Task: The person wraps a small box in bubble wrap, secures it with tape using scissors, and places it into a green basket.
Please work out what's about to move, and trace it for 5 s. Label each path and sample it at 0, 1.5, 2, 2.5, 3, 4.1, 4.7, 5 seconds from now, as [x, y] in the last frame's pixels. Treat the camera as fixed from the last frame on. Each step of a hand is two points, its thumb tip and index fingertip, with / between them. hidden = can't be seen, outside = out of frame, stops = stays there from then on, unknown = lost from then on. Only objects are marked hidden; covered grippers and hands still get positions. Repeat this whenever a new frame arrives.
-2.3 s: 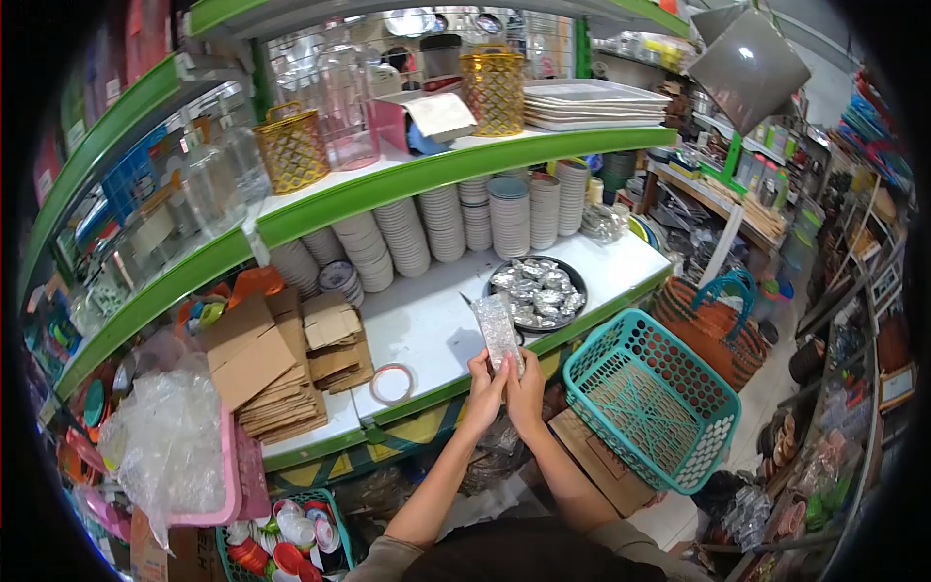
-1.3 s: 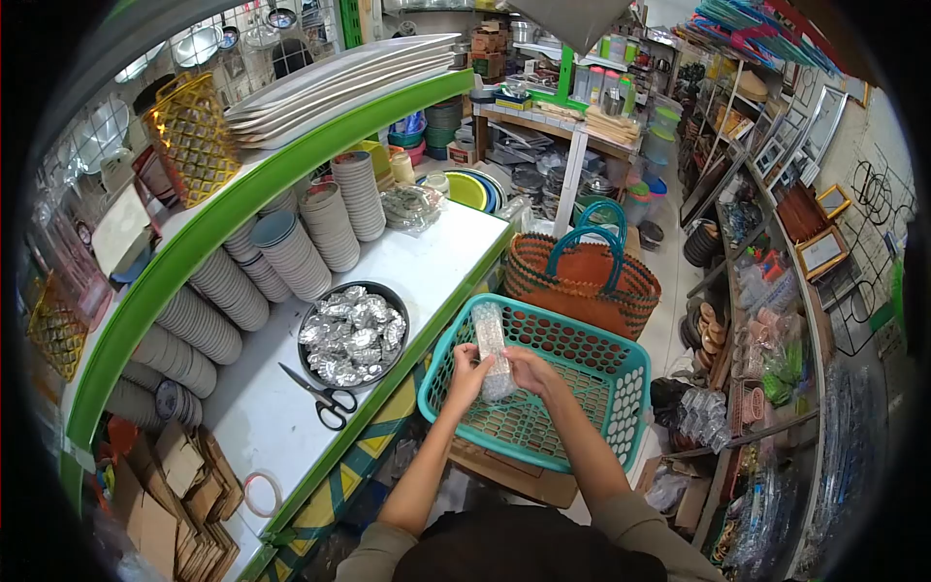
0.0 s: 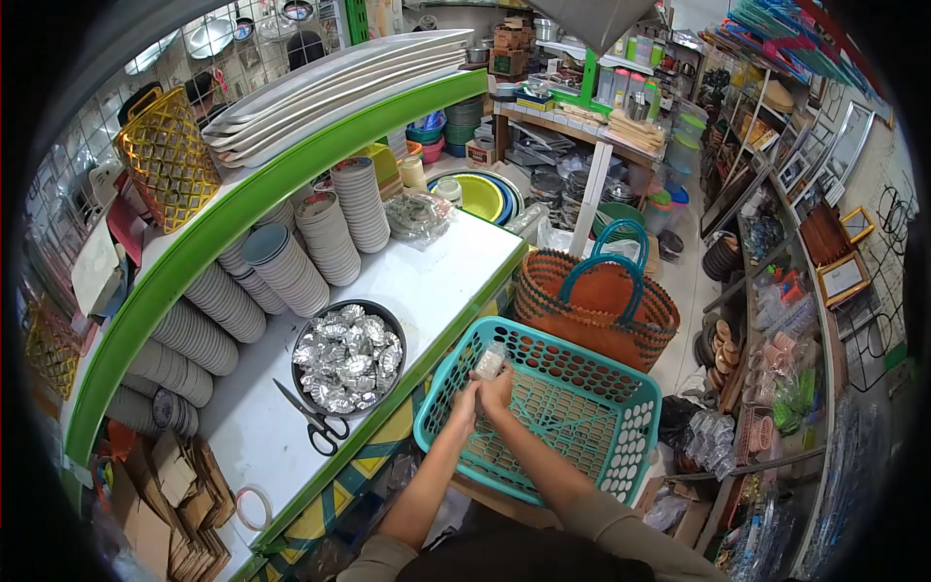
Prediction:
small bubble-wrapped box: [489, 364] [490, 363] [483, 376] [471, 390] stops
small brown cardboard box: [173, 470] [173, 470] [173, 470] [173, 470] [173, 470] [172, 470] [180, 469] [204, 464]
left hand: [480, 380]/[478, 380] [479, 373]/[477, 377] [468, 372]/[476, 375] [421, 392]/[434, 378] [279, 463]/[289, 456] [177, 510]/[175, 498] [195, 504]/[188, 504] [214, 501]/[201, 499]
right hand: [468, 373]/[504, 361] [467, 369]/[502, 362] [487, 370]/[497, 364] [446, 370]/[453, 352] [287, 442]/[284, 432] [186, 462]/[191, 453] [209, 489]/[210, 479] [237, 488]/[236, 469]

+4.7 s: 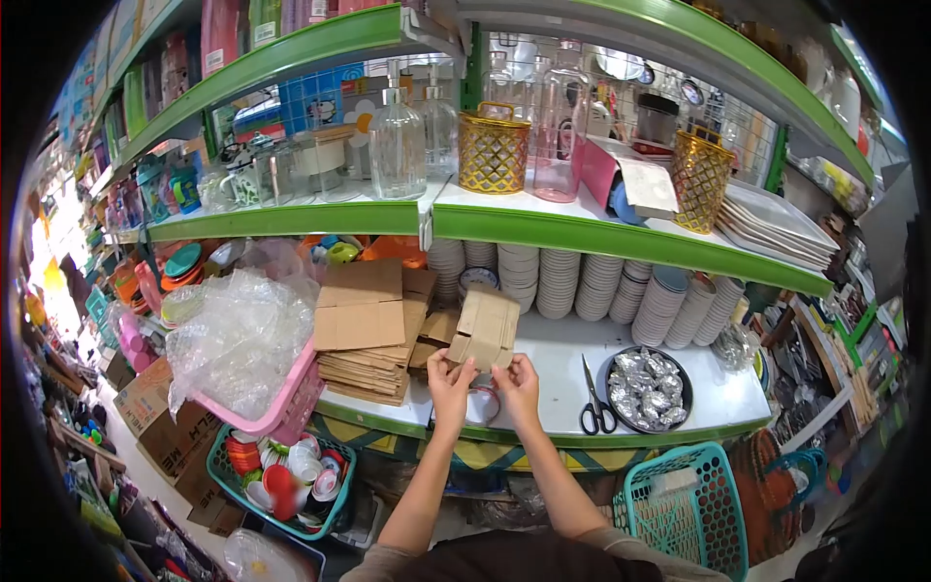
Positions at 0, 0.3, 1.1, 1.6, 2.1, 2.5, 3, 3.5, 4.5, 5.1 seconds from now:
small brown cardboard box: [484, 329] [506, 348] [557, 394] [553, 392] [540, 398] [544, 399] [542, 398] [542, 398] [537, 388] [545, 392]
left hand: [468, 359]/[453, 351] [482, 373]/[465, 360] [527, 386]/[520, 374] [542, 396]/[536, 387] [538, 403]/[511, 377] [538, 408]/[510, 376] [536, 409]/[510, 376] [535, 409]/[510, 376] [527, 387]/[509, 370] [524, 399]/[515, 374]
right hand: [492, 364]/[500, 359] [511, 386]/[524, 375] [594, 395]/[597, 389] [581, 399]/[588, 384] [553, 411]/[563, 393] [552, 419]/[555, 409] [548, 414]/[555, 401] [548, 406]/[555, 392] [557, 392]/[574, 381] [558, 411]/[581, 377]

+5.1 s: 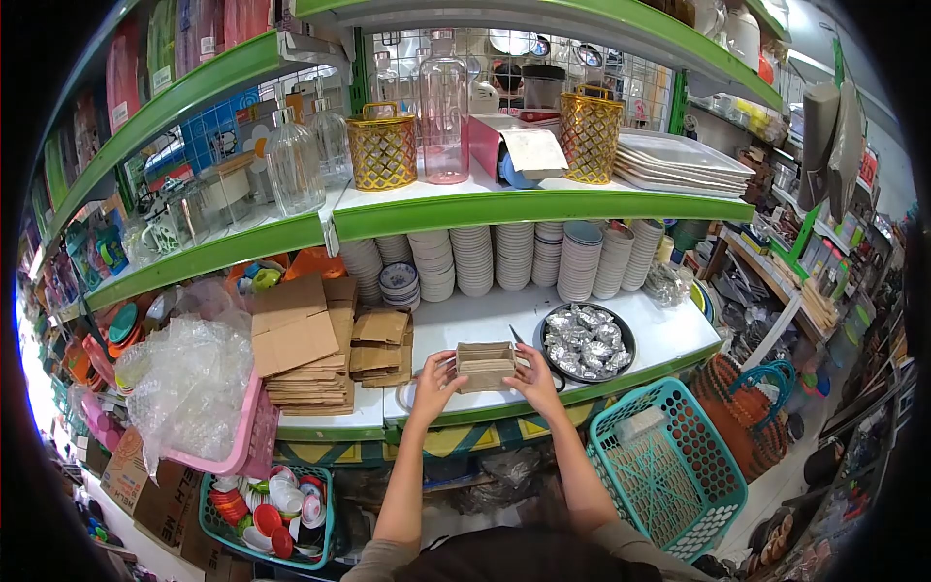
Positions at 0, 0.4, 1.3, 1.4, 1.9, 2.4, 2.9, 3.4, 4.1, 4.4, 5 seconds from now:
roll of clear tape: [415, 393] [415, 393] [415, 393] [415, 393] [415, 393] [415, 393] [415, 393] [415, 393] [415, 393] [418, 394] [441, 384]
left hand: [465, 377]/[451, 356] [466, 381]/[452, 356] [465, 379]/[462, 363] [465, 380]/[461, 362] [466, 379]/[462, 366] [465, 379]/[460, 359] [466, 381]/[463, 366] [467, 378]/[464, 361] [458, 402]/[454, 386] [435, 406]/[429, 398] [454, 394]/[448, 385]
right hand: [502, 382]/[516, 345] [504, 383]/[512, 350] [505, 384]/[514, 352] [505, 384]/[514, 352] [504, 376]/[507, 359] [507, 365]/[511, 342] [508, 365]/[508, 359] [501, 370]/[508, 361] [503, 390]/[497, 370] [504, 388]/[496, 369] [490, 390]/[491, 378]

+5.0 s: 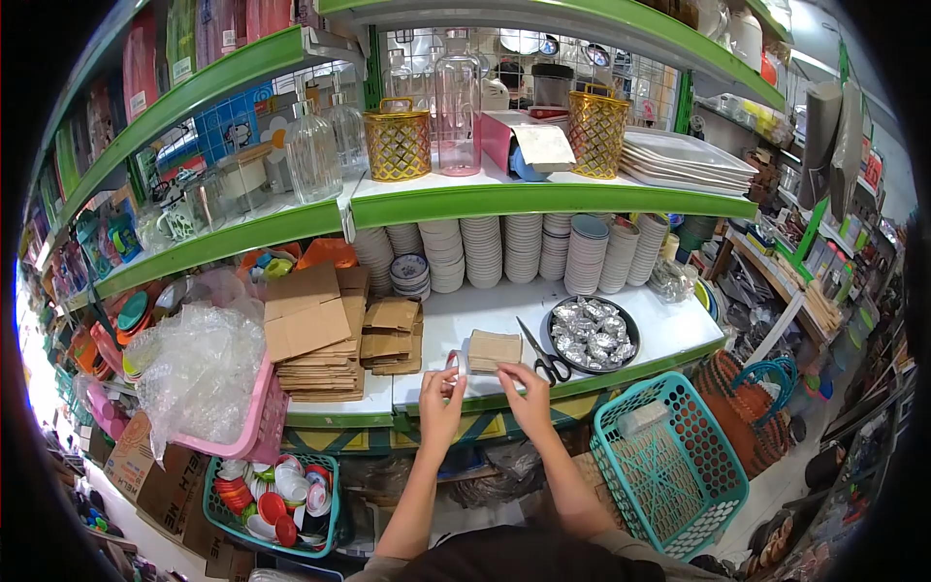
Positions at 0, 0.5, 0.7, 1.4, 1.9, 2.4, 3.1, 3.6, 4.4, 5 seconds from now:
roll of clear tape: [451, 370] [478, 384] [479, 386] [480, 393] [478, 393] [480, 389] [478, 389] [482, 389] stops
left hand: [463, 379]/[457, 372] [495, 400]/[488, 382] [494, 400]/[473, 363] [498, 412]/[465, 361] [501, 412]/[461, 361] [498, 409]/[463, 364] [498, 407]/[462, 361] [497, 411]/[465, 364] [504, 414]/[465, 366] [505, 416]/[469, 366]
right hand: [498, 376]/[499, 365] [491, 387]/[489, 366] [496, 385]/[498, 366] [496, 396]/[499, 372] [498, 394]/[500, 372] [497, 390]/[502, 366] [497, 394]/[498, 367] stops

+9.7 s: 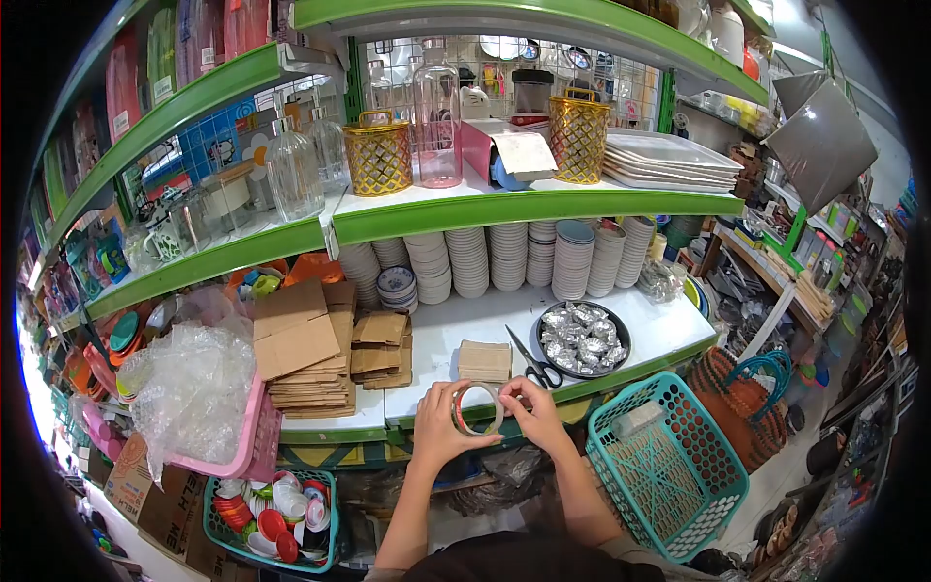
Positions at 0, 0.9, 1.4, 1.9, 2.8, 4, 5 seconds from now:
small brown cardboard box: [484, 361] [484, 361] [484, 361] [484, 361] [484, 361] [465, 381] [464, 380]
roll of clear tape: [477, 409] [488, 417] [490, 417] [485, 415] [486, 429] [477, 435] [473, 432]
left hand: [497, 436]/[466, 385] [512, 438]/[486, 390] [510, 422]/[488, 399] [506, 411]/[459, 376] [504, 427]/[458, 389] [484, 418]/[474, 404] [476, 416]/[463, 396]
right hand: [501, 397]/[502, 396] [502, 390]/[506, 389] [500, 384]/[505, 382] [504, 383]/[507, 382] [495, 395]/[495, 395] [474, 389]/[477, 385] [466, 386]/[474, 371]

